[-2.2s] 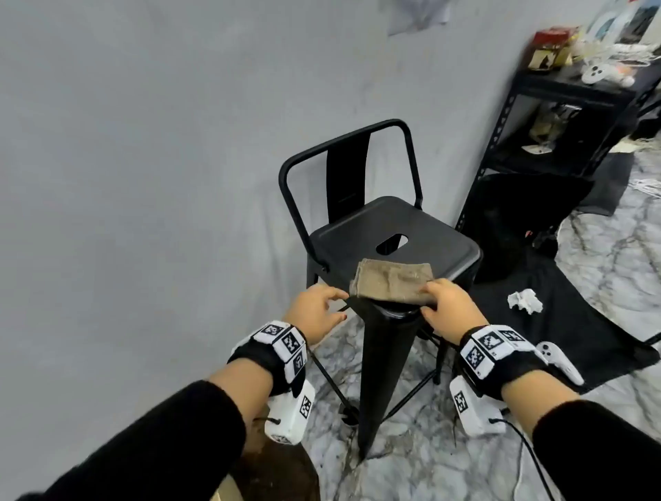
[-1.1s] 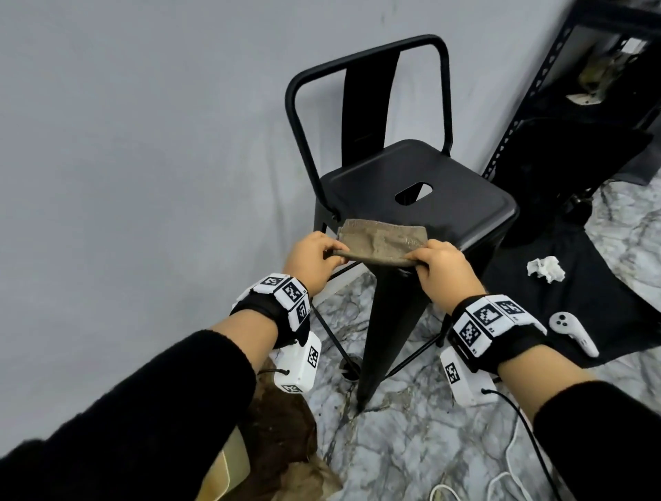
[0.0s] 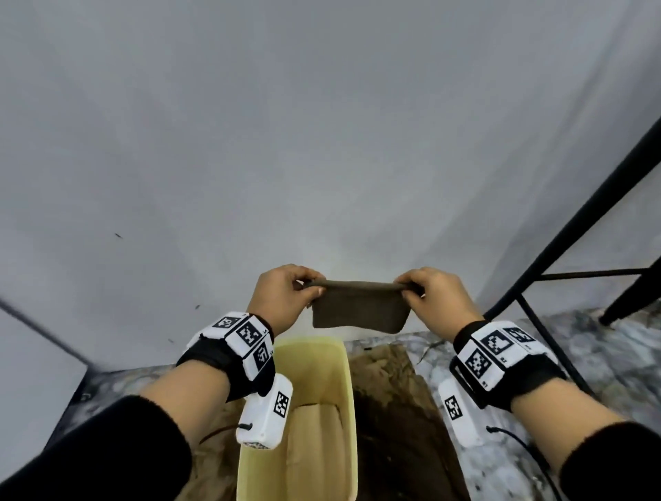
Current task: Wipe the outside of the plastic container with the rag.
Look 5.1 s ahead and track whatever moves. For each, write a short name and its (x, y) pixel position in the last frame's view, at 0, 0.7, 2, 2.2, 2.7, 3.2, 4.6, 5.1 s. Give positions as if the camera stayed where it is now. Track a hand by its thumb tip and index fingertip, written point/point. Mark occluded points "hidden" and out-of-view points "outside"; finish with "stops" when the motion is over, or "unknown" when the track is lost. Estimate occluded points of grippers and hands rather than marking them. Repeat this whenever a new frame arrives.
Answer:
brown rag: (359, 305) (351, 406) (390, 426) (396, 433) (382, 436) (334, 460) (359, 456) (381, 458)
pale yellow plastic container: (303, 424) (303, 424) (303, 424) (303, 424) (281, 432) (314, 437) (321, 436) (319, 434)
left hand: (318, 287)/(325, 281) (328, 394)/(328, 389) (370, 437)/(368, 408) (371, 452)/(353, 412) (329, 436)/(318, 397) (314, 445)/(308, 406) (305, 428)/(300, 394) (299, 431)/(293, 396)
right hand: (408, 289)/(393, 285) (380, 401)/(368, 385) (384, 430)/(388, 401) (392, 434)/(394, 400) (372, 440)/(371, 405) (332, 462)/(331, 427) (360, 453)/(359, 430) (384, 457)/(383, 437)

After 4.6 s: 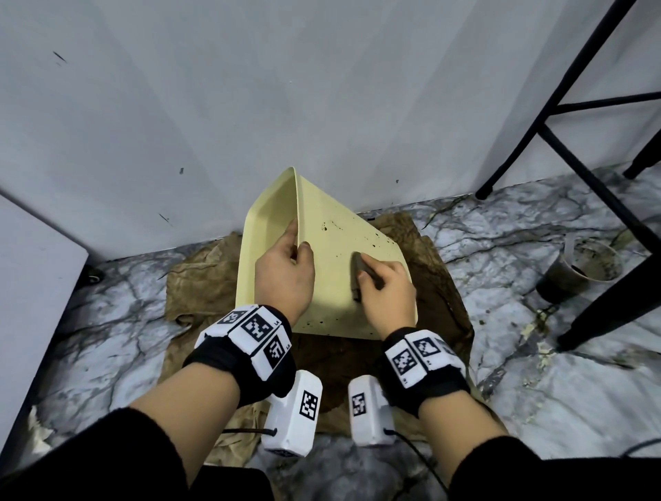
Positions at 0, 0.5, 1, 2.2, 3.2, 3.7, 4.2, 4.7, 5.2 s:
brown rag: (360, 274) (384, 284) (391, 290) (402, 284) (378, 270) (338, 253) (338, 249) (372, 265) (400, 280)
pale yellow plastic container: (320, 262) (321, 258) (323, 261) (327, 262) (329, 262) (335, 262) (330, 262) stops
right hand: (362, 271)/(359, 254) (387, 283)/(386, 268) (391, 287)/(390, 273) (403, 279)/(402, 269) (383, 267)/(380, 252) (340, 250)/(334, 230) (341, 246)/(337, 225) (378, 264)/(374, 247) (403, 280)/(402, 264)

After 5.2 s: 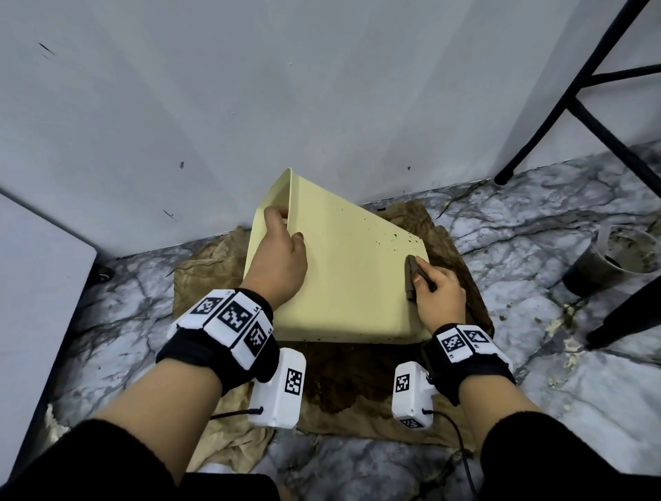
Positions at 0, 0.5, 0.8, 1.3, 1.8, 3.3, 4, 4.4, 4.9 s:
brown rag: (413, 276) (362, 246) (346, 238) (418, 271) (328, 239) (349, 217) (410, 250) (325, 216) (321, 216)
left hand: (295, 230)/(293, 212) (307, 220)/(312, 203) (311, 220)/(310, 200) (306, 222)/(308, 201) (297, 223)/(294, 205) (314, 220)/(310, 193) (310, 222)/(307, 191) (305, 221)/(303, 192) (303, 209)/(296, 180)
right hand: (416, 275)/(416, 258) (362, 244)/(359, 221) (353, 238)/(347, 213) (422, 271)/(422, 253) (335, 242)/(327, 216) (360, 219)/(354, 192) (416, 253)/(415, 231) (333, 225)/(325, 194) (333, 221)/(321, 191)

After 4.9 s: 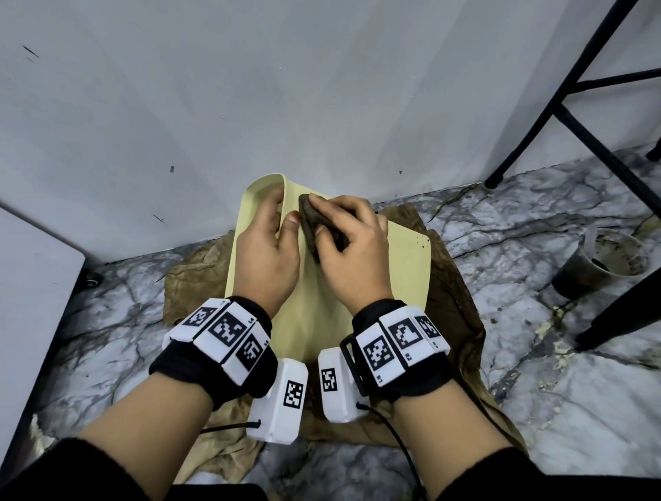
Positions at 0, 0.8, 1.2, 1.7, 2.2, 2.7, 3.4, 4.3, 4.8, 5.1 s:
brown rag: (311, 221) (419, 253) (338, 219) (367, 227) (413, 254) (313, 220) (425, 248) (339, 223) (350, 235) (407, 255)
pale yellow plastic container: (323, 269) (320, 274) (321, 272) (324, 272) (323, 273) (320, 271) (333, 272) (313, 252) (315, 248) (313, 247)
left hand: (293, 214)/(286, 185) (286, 220)/(276, 189) (286, 218)/(273, 187) (288, 219)/(277, 187) (286, 218)/(276, 187) (283, 219)/(275, 188) (293, 220)/(284, 192) (306, 191)/(297, 174) (288, 205)/(288, 182) (277, 206)/(278, 179)
right hand: (323, 227)/(311, 196) (420, 254)/(420, 234) (343, 221)/(332, 194) (377, 228)/(369, 203) (416, 257)/(417, 234) (322, 226)/(311, 196) (425, 248)/(420, 224) (349, 222)/(335, 193) (363, 234)/(351, 209) (411, 253)/(403, 232)

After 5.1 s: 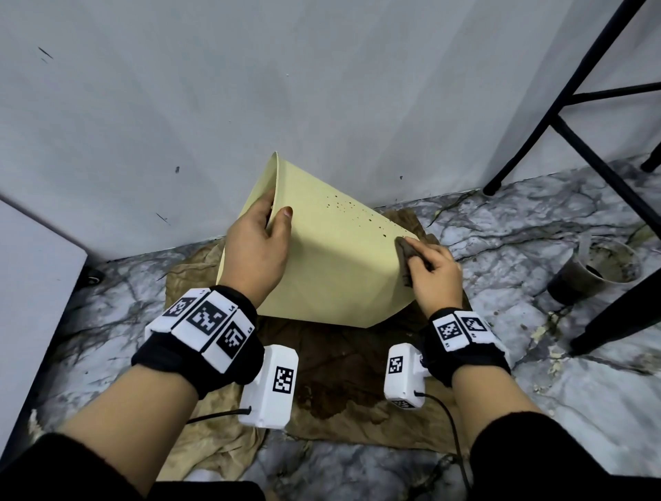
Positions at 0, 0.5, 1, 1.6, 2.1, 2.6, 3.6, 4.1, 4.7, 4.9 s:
brown rag: (407, 258) (321, 214) (380, 242) (405, 262) (304, 222) (417, 266) (398, 251) (401, 261) (321, 222) (365, 232)
left hand: (283, 208)/(284, 181) (292, 209)/(288, 181) (288, 209)/(286, 180) (287, 206)/(287, 178) (288, 213)/(288, 180) (291, 212)/(292, 178) (296, 216)/(294, 179) (288, 200)/(292, 172) (296, 211)/(291, 181) (298, 209)/(292, 181)
right hand: (411, 256)/(403, 236) (333, 216)/(318, 189) (387, 243)/(378, 220) (413, 258)/(407, 239) (320, 227)/(305, 199) (417, 263)/(412, 245) (404, 253)/(396, 230) (406, 261)/(401, 240) (329, 225)/(327, 194) (371, 235)/(371, 209)

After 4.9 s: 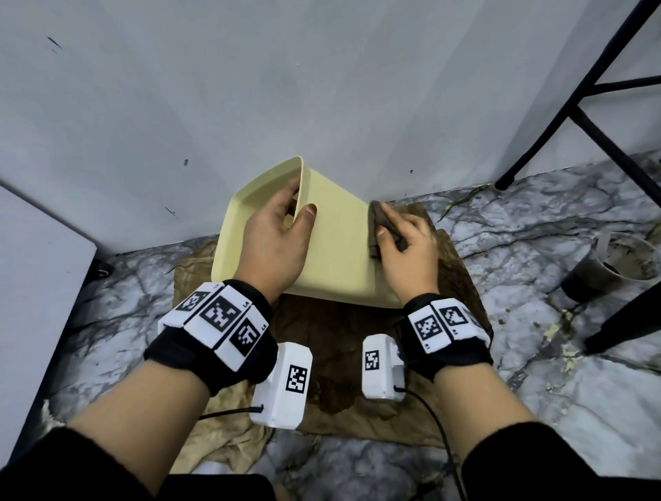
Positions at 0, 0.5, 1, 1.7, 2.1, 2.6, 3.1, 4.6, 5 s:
brown rag: (377, 226) (415, 252) (319, 201) (408, 252) (360, 213) (327, 211) (386, 248) (403, 265) (374, 255)
left hand: (311, 202)/(304, 173) (308, 200)/(302, 170) (299, 201)/(302, 170) (279, 185)/(273, 156) (310, 203)/(307, 175) (297, 185)/(298, 178) (290, 187)/(291, 176) (316, 191)/(305, 176) (314, 191)/(313, 176)
right hand: (383, 229)/(384, 203) (416, 252)/(419, 232) (333, 206)/(324, 176) (414, 255)/(414, 233) (368, 218)/(363, 190) (336, 213)/(327, 182) (393, 248)/(385, 225) (410, 259)/(402, 241) (379, 248)/(368, 229)

